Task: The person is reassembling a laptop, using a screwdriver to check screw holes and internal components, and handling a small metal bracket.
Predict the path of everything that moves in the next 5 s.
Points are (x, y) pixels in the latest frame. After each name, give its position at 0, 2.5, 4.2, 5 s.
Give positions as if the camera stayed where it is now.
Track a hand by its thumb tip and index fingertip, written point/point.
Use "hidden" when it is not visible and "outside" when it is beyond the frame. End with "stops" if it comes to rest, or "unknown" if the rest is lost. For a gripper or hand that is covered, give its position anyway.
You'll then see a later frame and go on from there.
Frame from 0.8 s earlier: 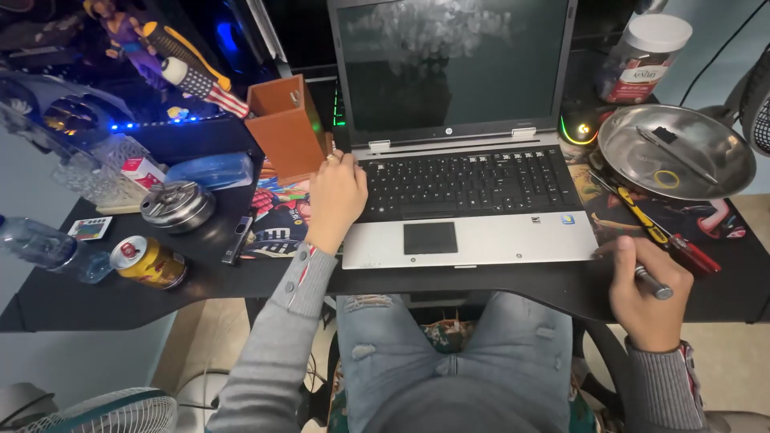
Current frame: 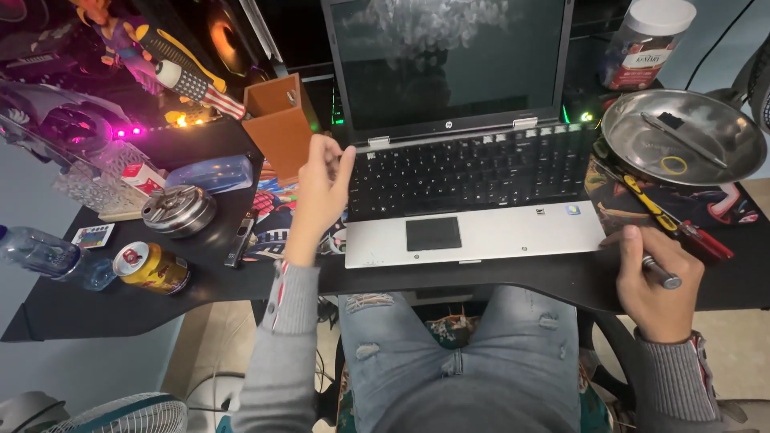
laptop keyboard with silver back: (467, 174) (484, 236) stops
silver precision screwdriver: (650, 263) (663, 228) (659, 224) (656, 225)
left hand: (351, 150)/(338, 159) (268, 240)/(260, 229) outside unknown
right hand: (632, 226)/(614, 249) (645, 225)/(648, 241) stops

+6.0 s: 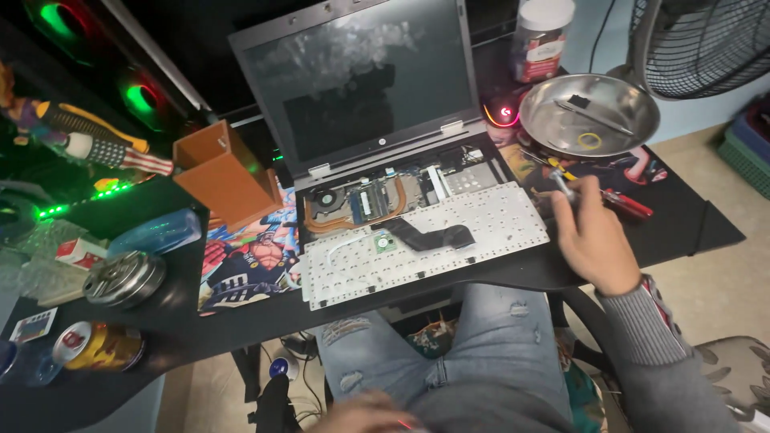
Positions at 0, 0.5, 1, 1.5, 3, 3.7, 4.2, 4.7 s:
silver precision screwdriver: (564, 188) (546, 188) (538, 189) (532, 198) stops
red-handled screwdriver: (610, 196) (610, 196) (610, 196) (610, 198) (632, 213) (618, 212) (596, 199) (577, 200)
yellow and black toothbrush: (558, 167) (558, 167) (558, 167) (558, 167) (558, 167) (558, 167) (558, 167) (550, 183)
left hand: (395, 432)/(418, 420) (217, 308)/(204, 290) (217, 297)/(203, 285) (219, 295)/(202, 283) (347, 314)/(323, 245) (343, 307)/(323, 251) (345, 309)/(316, 242) (341, 309)/(313, 243)
right hand: (555, 197)/(568, 195) (548, 200)/(547, 178) (536, 194)/(549, 186) (605, 191)/(613, 183) (547, 215)/(550, 204) (613, 200)/(618, 198) (579, 202)/(590, 195) (583, 202)/(581, 189)

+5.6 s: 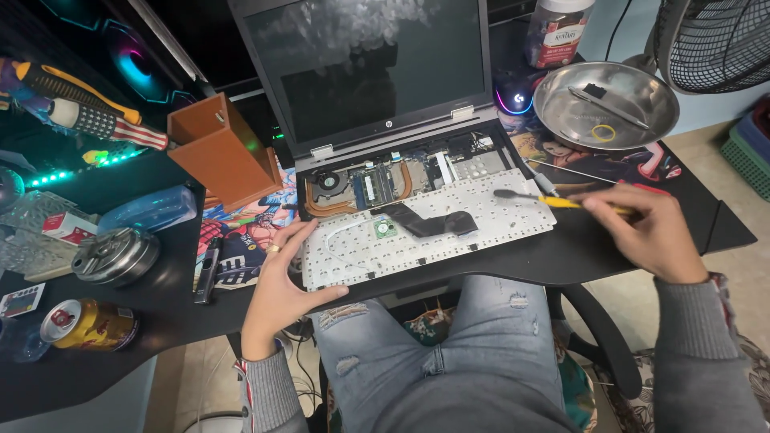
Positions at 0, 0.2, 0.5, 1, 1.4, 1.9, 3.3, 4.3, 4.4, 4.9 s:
yellow and black toothbrush: (570, 203) (570, 203) (575, 184) (573, 202) (580, 204) (590, 219) (558, 203) (574, 199) (577, 216) (589, 221)
right hand: (589, 203)/(580, 197) (587, 203)/(580, 197) (591, 193)/(588, 187) (597, 198)/(591, 194) (606, 202)/(599, 196) (619, 215)/(607, 208) (582, 198)/(578, 193) (598, 206)/(592, 205) (602, 212)/(595, 208) (617, 216)/(609, 211)

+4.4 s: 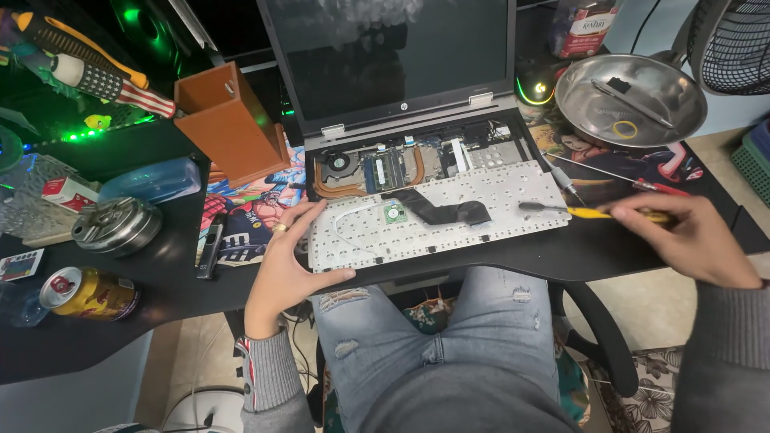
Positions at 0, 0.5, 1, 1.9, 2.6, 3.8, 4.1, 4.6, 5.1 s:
yellow and black toothbrush: (593, 213) (605, 218) (570, 177) (572, 198) (593, 223) (612, 222) (611, 211) (586, 193) (559, 195)
right hand: (619, 210)/(612, 206) (634, 215)/(625, 209) (587, 186)/(583, 181) (591, 202)/(582, 196) (615, 222)/(603, 220) (639, 223)/(627, 220) (637, 218)/(627, 213) (612, 193)/(607, 193) (582, 193)/(576, 190)

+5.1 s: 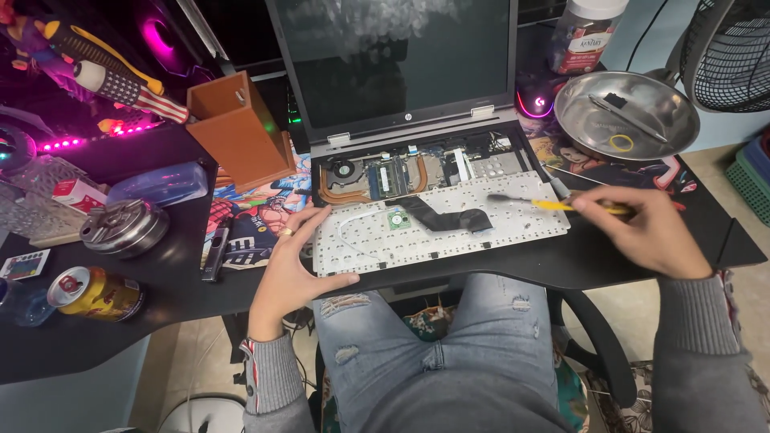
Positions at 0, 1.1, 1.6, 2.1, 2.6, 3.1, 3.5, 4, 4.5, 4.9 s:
yellow and black toothbrush: (558, 206) (558, 216) (562, 228) (543, 231) (548, 242) (567, 243) (557, 224) (537, 203) (511, 205) (543, 191)
left hand: (356, 276)/(333, 209) (357, 277)/(331, 206) (445, 270)/(441, 237) (442, 253)/(423, 204) stops
right hand: (581, 204)/(574, 201) (581, 214)/(576, 210) (587, 233)/(578, 231) (565, 241)/(553, 239) (570, 243)/(559, 235) (592, 242)/(581, 235) (581, 227)/(573, 223) (558, 199)/(550, 200) (527, 207)/(518, 204) (561, 194)/(555, 193)

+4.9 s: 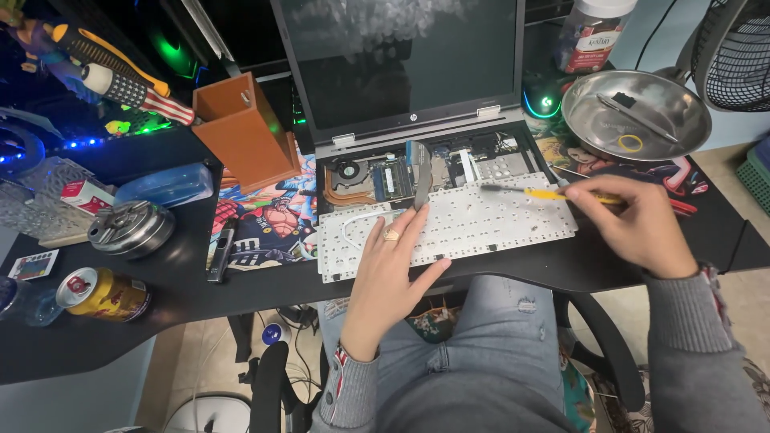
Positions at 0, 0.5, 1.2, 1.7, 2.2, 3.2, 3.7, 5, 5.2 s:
yellow and black toothbrush: (550, 194) (549, 210) (577, 200) (583, 208) (585, 207) (598, 204) (613, 225) (594, 227) (601, 228)
right hand: (569, 197)/(563, 196) (570, 207)/(561, 204) (598, 211)/(591, 205) (606, 212)/(600, 210) (611, 208)/(603, 206) (624, 209)/(618, 206) (640, 225)/(628, 223) (619, 228)/(609, 229) (629, 228)/(615, 229)

